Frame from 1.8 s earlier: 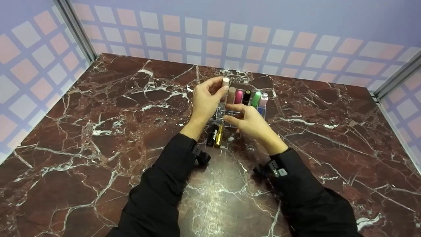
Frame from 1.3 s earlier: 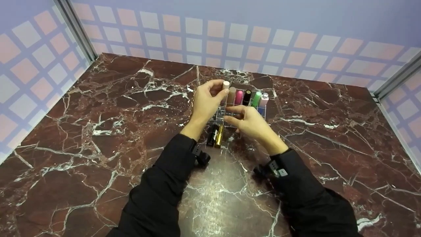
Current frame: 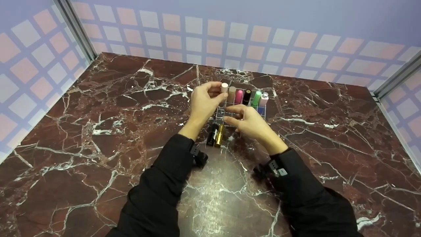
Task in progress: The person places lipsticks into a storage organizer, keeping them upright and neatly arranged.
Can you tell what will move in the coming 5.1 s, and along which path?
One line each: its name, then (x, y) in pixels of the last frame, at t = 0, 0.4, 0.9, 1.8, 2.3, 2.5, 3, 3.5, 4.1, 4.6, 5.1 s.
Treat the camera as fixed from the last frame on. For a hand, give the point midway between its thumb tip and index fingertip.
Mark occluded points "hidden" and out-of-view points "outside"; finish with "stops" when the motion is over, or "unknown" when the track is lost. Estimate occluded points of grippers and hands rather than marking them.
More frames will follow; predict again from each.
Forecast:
gold lipstick: (219, 136) (219, 136) (219, 136) (220, 135) (225, 137) (226, 137) (228, 137) (234, 130) (239, 115) (243, 109) (247, 103)
left hand: (222, 87) (222, 89) (221, 87) (222, 123) (222, 125) (223, 126) (224, 126) (228, 119) (236, 106) (243, 99) (248, 94)
right hand: (222, 112) (222, 112) (223, 117) (221, 145) (224, 146) (224, 145) (227, 145) (234, 139) (238, 128) (238, 121) (247, 111)

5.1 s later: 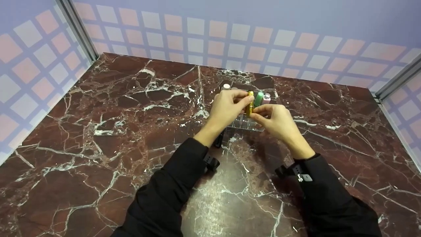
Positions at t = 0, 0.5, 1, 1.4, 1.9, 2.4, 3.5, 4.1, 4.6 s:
gold lipstick: (249, 104) (255, 103) (256, 103) (257, 105) stops
left hand: (250, 95) (256, 93) (257, 94) (258, 97) (257, 101) (256, 103) (254, 103) (220, 95) (207, 113)
right hand: (249, 112) (255, 107) (258, 106) (259, 107) (257, 108) (257, 110) (257, 110) (241, 129) (227, 146)

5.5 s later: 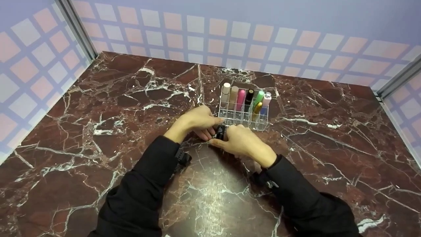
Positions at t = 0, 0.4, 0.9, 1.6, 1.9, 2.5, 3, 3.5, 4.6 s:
black lipstick with white markings: (220, 133) (220, 132) (223, 125) (231, 113) (234, 108) (234, 103) (233, 102) (234, 100) (232, 104)
left hand: (217, 123) (218, 124) (223, 117) (233, 102) (236, 98) (236, 91) (236, 89) (236, 88) (233, 97)
right hand: (217, 143) (220, 143) (224, 136) (229, 127) (232, 124) (232, 117) (235, 116) (242, 118) (247, 119)

